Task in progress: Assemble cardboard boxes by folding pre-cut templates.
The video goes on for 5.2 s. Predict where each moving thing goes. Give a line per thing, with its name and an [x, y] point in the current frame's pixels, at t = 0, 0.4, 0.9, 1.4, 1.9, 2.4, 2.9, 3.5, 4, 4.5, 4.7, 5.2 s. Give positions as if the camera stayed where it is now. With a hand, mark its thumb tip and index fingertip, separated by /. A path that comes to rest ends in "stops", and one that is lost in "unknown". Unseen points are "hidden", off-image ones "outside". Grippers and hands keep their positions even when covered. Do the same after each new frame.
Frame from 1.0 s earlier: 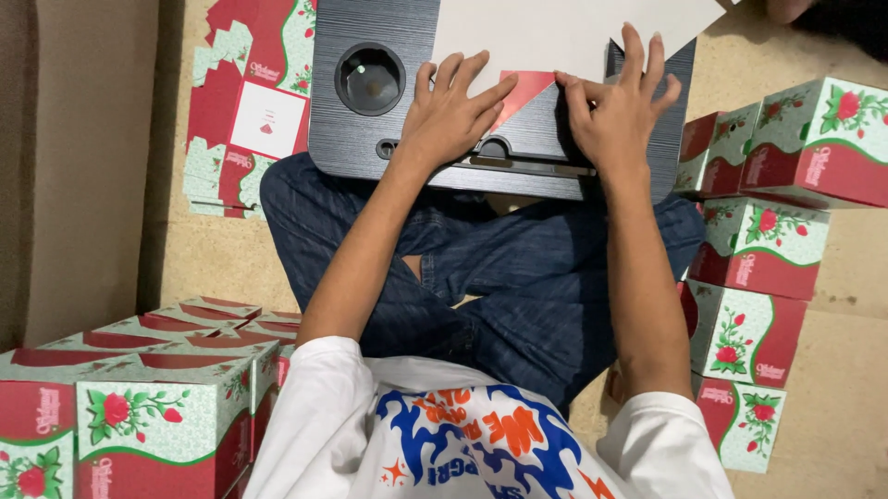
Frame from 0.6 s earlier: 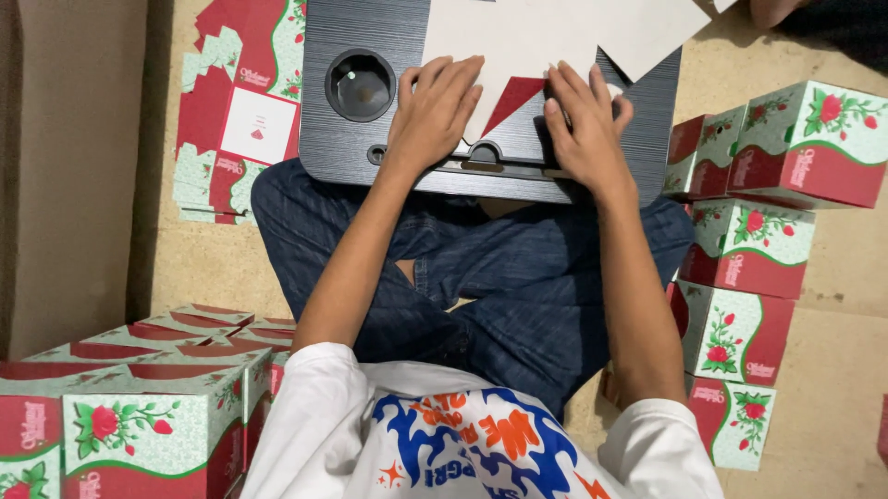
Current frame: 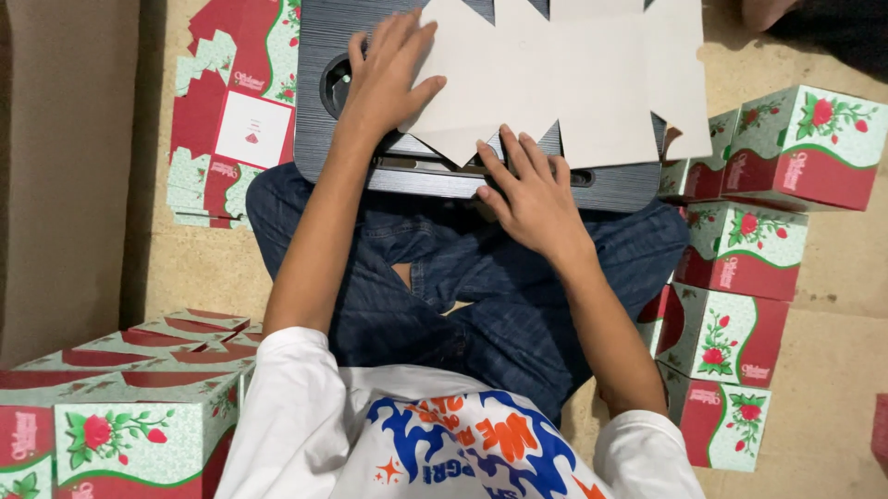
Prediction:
white-backed red and green floral box template: [572, 76] [567, 82] [569, 95] [569, 94] [569, 95] [571, 93] [571, 93] [574, 96] [512, 179] [517, 175] stops
left hand: [442, 86]/[433, 34] [450, 80]/outside [441, 75]/[436, 52] [436, 79]/[438, 46] [439, 77]/[439, 51] [441, 75]/[439, 50] [443, 76]/[439, 47] [455, 76]/[420, 47] [479, 42]/[486, 14] [473, 49]/[481, 27] [487, 52]/[479, 21] [486, 51]/[474, 13]
right hand: [481, 191]/[481, 142] [478, 188]/[477, 146] [486, 150]/[481, 135] [431, 50]/[433, 16] [447, 46]/[453, 10] [505, 50]/[522, 13] [519, 51]/[534, 21] [469, 85]/[469, 41] [495, 81]/[519, 43] [493, 56]/[493, 17] [496, 58]/[488, 17] [495, 52]/[498, 12]

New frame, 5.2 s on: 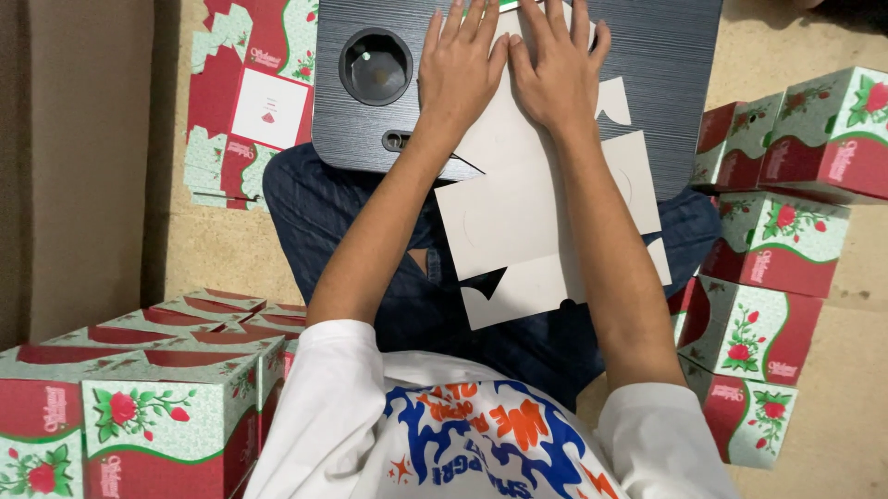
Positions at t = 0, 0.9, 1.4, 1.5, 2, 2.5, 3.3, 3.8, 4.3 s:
white-backed red and green floral box template: [538, 168] [546, 170] [548, 174] [544, 177] [547, 187] [546, 179] [551, 185] [550, 187] [547, 176]

